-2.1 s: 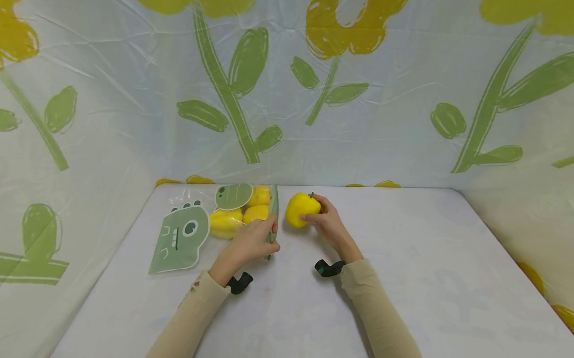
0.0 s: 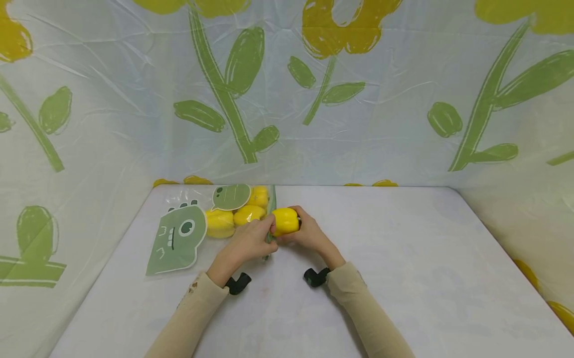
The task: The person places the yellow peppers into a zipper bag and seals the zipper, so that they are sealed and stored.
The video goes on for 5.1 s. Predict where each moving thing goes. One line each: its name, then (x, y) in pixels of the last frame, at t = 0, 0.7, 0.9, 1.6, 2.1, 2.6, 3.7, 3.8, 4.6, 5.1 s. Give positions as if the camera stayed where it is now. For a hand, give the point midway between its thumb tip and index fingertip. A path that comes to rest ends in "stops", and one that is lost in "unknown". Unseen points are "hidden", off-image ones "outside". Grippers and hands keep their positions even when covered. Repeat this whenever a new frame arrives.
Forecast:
yellow bell pepper: (284, 221) (283, 222) (282, 222) (281, 221) (279, 222) (273, 220) (242, 220) stops
left hand: (273, 240) (273, 240) (273, 240) (273, 239) (273, 239) (273, 237) (273, 239) (273, 239) (271, 227) (265, 253)
right hand: (284, 225) (295, 224) (292, 225) (298, 223) (294, 220) (289, 221) (278, 234) (278, 235) (282, 235) (273, 258)

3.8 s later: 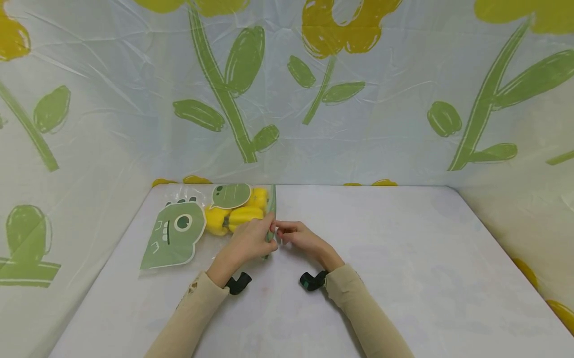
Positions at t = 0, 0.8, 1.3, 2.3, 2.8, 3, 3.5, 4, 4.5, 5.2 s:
left hand: (273, 238) (271, 227) (265, 253) stops
right hand: (278, 235) (282, 234) (272, 258) (272, 262) (271, 256) (271, 247) (269, 229) (267, 231) (268, 218) (268, 197)

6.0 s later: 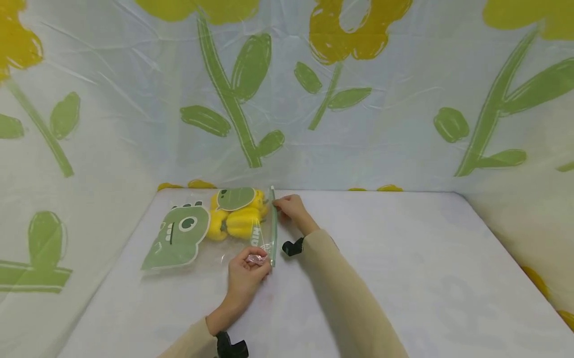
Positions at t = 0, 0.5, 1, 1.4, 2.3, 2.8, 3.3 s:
yellow bell pepper: (243, 223) (243, 223) (243, 223) (243, 223) (264, 230) (311, 228) (319, 227)
clear zipper bag with green dinosaur print: (215, 229) (215, 229) (216, 230) (216, 230) (234, 233) (283, 229) (290, 229)
left hand: (269, 262) (269, 263) (270, 264) (178, 212) (180, 230) (230, 223) (238, 224)
right hand: (276, 207) (276, 225) (277, 226) (277, 227) (294, 226) (341, 226) (347, 225)

